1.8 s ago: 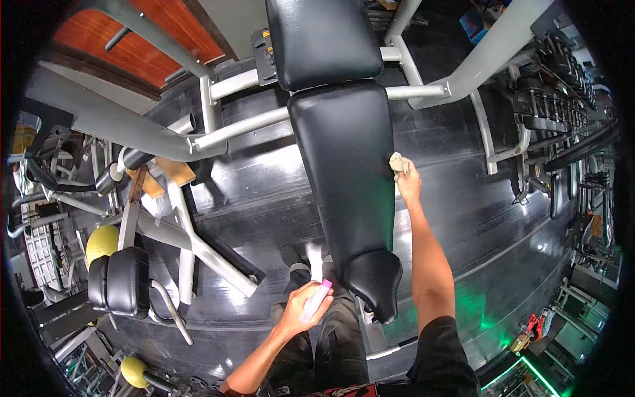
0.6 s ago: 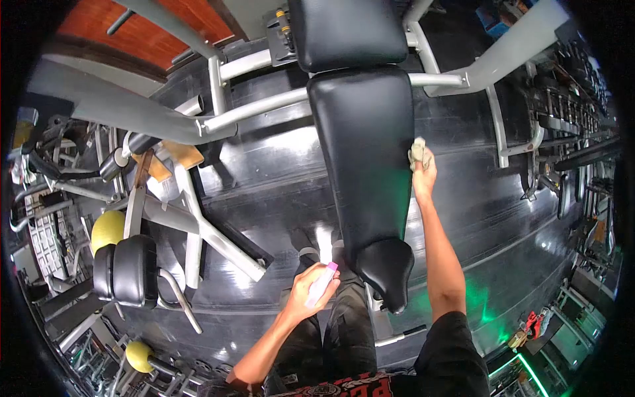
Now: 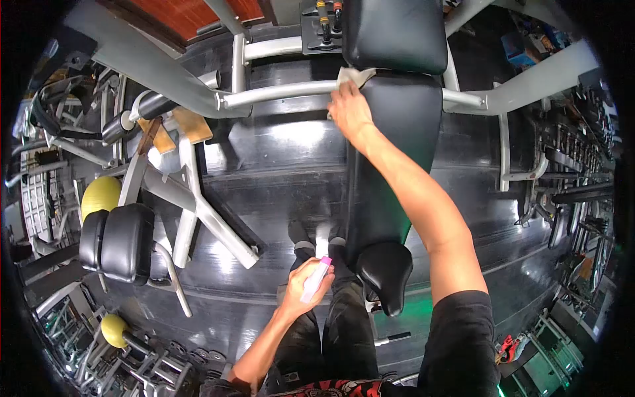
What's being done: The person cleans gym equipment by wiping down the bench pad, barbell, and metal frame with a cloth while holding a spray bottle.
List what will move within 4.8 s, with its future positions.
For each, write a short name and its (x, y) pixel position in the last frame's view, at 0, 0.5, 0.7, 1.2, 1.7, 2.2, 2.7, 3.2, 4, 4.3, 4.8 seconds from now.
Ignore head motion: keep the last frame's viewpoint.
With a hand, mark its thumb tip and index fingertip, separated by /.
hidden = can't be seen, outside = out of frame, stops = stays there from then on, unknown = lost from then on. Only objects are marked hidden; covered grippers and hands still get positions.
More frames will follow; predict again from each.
beige cleaning cloth: (352, 79) (341, 152) (352, 121) (379, 156) (409, 124) (419, 141) (416, 170) (432, 165) (428, 156) (397, 183) (397, 147)
small spray bottle with pink cap: (316, 279) (312, 285) (309, 284) (320, 293) (330, 291) (350, 299) (341, 306) (352, 304) (358, 295) (347, 299) (329, 301)
left hand: (331, 275)/(329, 270) (327, 281)/(326, 275) (323, 281)/(322, 275) (334, 292)/(335, 286) (345, 288)/(344, 283) (365, 295)/(363, 289) (355, 302)/(354, 297) (368, 301)/(367, 293) (373, 290)/(373, 284) (363, 295)/(362, 288) (345, 299)/(345, 293)
right hand: (337, 111)/(334, 102) (340, 180)/(337, 170) (354, 145)/(348, 136) (377, 175)/(372, 159) (392, 133)/(421, 114) (413, 155)/(415, 132) (414, 182)/(418, 164) (429, 175)/(438, 160) (422, 174)/(429, 158) (395, 196)/(395, 181) (391, 163)/(396, 147)

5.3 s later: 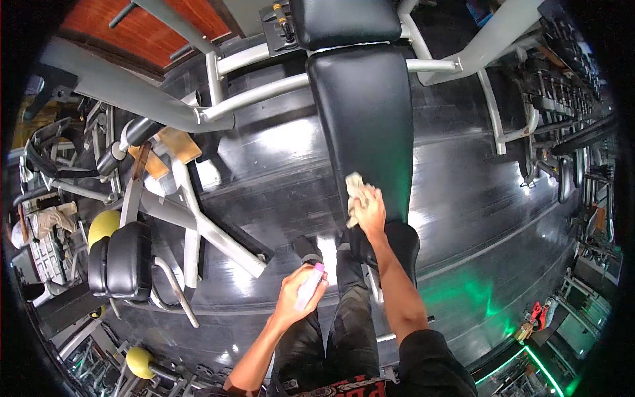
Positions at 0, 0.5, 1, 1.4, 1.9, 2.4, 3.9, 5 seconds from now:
beige cleaning cloth: (356, 193) (343, 191) (310, 121) (325, 163) (316, 132) (343, 209) (401, 189) (413, 122)
small spray bottle with pink cap: (310, 287) (307, 292) (298, 298) (297, 298) (307, 295) (325, 296) (364, 282) (376, 270)
left hand: (325, 281)/(324, 276) (325, 286)/(322, 280) (312, 292)/(310, 286) (311, 292)/(307, 285) (322, 287)/(319, 282) (340, 289)/(338, 283) (378, 276)/(376, 270) (390, 265)/(388, 258)
right hand: (357, 201)/(360, 188) (344, 200)/(347, 188) (317, 143)/(305, 125) (327, 195)/(324, 184) (319, 156)/(317, 147) (351, 223)/(347, 217) (405, 193)/(408, 182) (415, 124)/(413, 114)

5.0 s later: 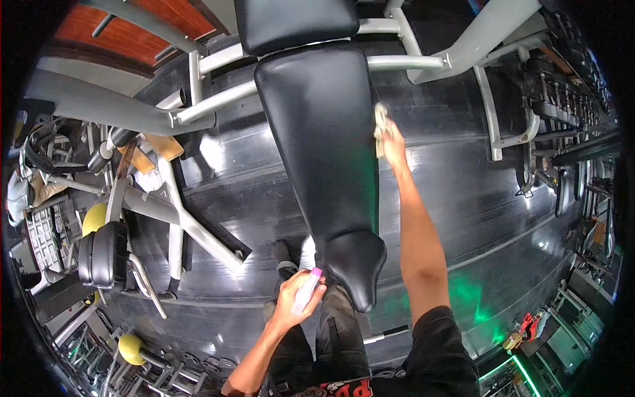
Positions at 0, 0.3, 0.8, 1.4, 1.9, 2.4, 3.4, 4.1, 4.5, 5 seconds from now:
beige cleaning cloth: (381, 126) (385, 188) (293, 215) (330, 195) (333, 258) (387, 290) (305, 230) (304, 268) (278, 177) (315, 245)
small spray bottle with pink cap: (307, 290) (302, 293) (268, 301) (261, 317) (273, 302) (311, 313) (299, 314) (279, 314) stops
left hand: (323, 286)/(321, 279) (318, 289)/(316, 283) (284, 298)/(282, 294) (275, 314)/(273, 309) (280, 305)/(279, 300) (314, 319)/(312, 308) (309, 313)/(307, 309) (288, 313)/(286, 308) (283, 315)/(281, 308) (283, 311)/(281, 307)
right hand: (383, 129)/(382, 118) (382, 193)/(389, 186) (287, 218)/(298, 212) (318, 205)/(333, 196) (332, 265)/(341, 257) (389, 293)/(396, 285) (307, 230)/(314, 227) (304, 270)/(306, 262) (281, 196)/(275, 188) (312, 261)/(317, 258)

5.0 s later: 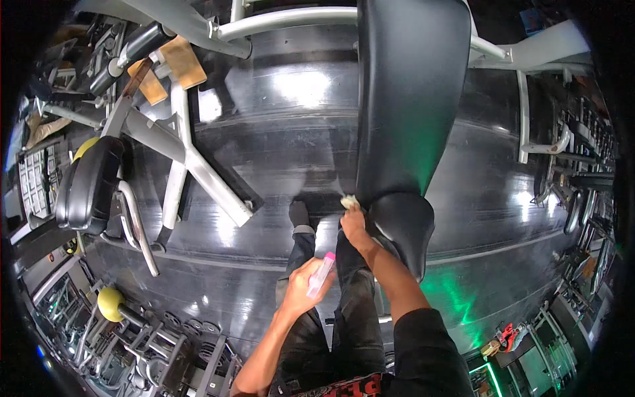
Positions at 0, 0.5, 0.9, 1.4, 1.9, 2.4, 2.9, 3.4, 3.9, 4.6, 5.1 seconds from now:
beige cleaning cloth: (349, 203) (379, 196) (420, 194) (408, 193) (415, 196) (362, 206) (417, 194) (379, 209) (380, 208) (424, 210) (389, 222)
small spray bottle with pink cap: (320, 275) (342, 278) (355, 274) (366, 274) (373, 277) (365, 280) (361, 286) (370, 287) (376, 296) (368, 299) (359, 300)
left hand: (332, 275)/(330, 269) (354, 279)/(352, 273) (371, 276)/(369, 268) (380, 277)/(378, 267) (387, 279)/(386, 270) (379, 282)/(378, 274) (374, 288)/(373, 280) (383, 290)/(382, 281) (390, 297)/(389, 291) (382, 300)/(381, 292) (375, 300)/(374, 292)
right hand: (344, 221)/(347, 219) (389, 207)/(378, 199) (424, 205)/(424, 194) (406, 205)/(407, 188) (418, 204)/(416, 197) (364, 212)/(361, 209) (416, 204)/(419, 194) (384, 216)/(377, 207) (380, 216)/(378, 212) (425, 224)/(428, 211) (397, 232)/(387, 225)

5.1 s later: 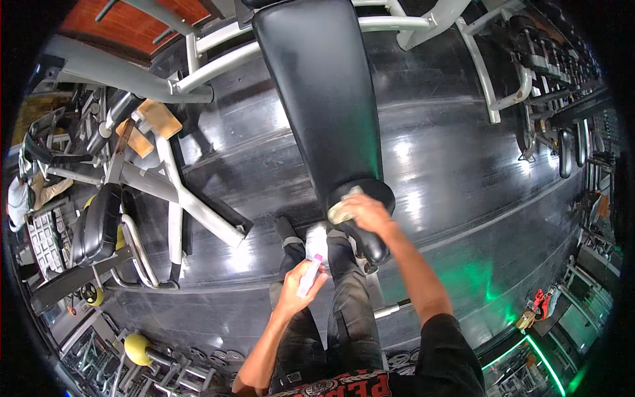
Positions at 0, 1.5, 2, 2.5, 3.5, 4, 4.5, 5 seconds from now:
beige cleaning cloth: (343, 208) (406, 173) (384, 251) (340, 190) (333, 199) (387, 253) (378, 134) (383, 214)
small spray bottle with pink cap: (310, 276) (312, 271) (311, 275) (293, 277) (301, 281) (321, 275) (333, 265) (323, 250)
left hand: (325, 275)/(322, 268) (328, 275)/(325, 268) (326, 279)/(323, 272) (310, 280)/(307, 274) (317, 281)/(313, 276) (338, 278)/(334, 270) (346, 266)/(346, 261) (337, 254)/(335, 247)
right hand: (354, 216)/(342, 211) (409, 187)/(407, 173) (391, 265)/(390, 250) (335, 201)/(332, 194) (338, 211)/(328, 204) (397, 262)/(387, 251) (379, 150)/(378, 132) (384, 227)/(376, 220)

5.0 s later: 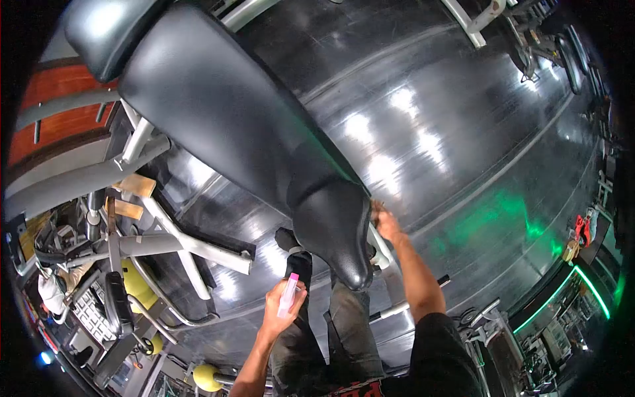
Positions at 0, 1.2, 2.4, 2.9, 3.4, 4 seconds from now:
beige cleaning cloth: (374, 204) (368, 185) (372, 288) (369, 305) (341, 287) (278, 211)
small spray bottle with pink cap: (288, 295) (308, 308) (264, 322) (286, 309) (292, 308) (279, 313)
left hand: (305, 294)/(301, 288) (325, 305)/(322, 299) (276, 325)/(275, 322) (290, 313)/(290, 310) (297, 311)/(296, 308) (284, 315)/(285, 311)
right hand: (379, 220)/(368, 214) (369, 199)/(370, 184) (370, 300)/(379, 292) (368, 316)/(376, 307) (340, 296)/(346, 286) (285, 224)/(274, 216)

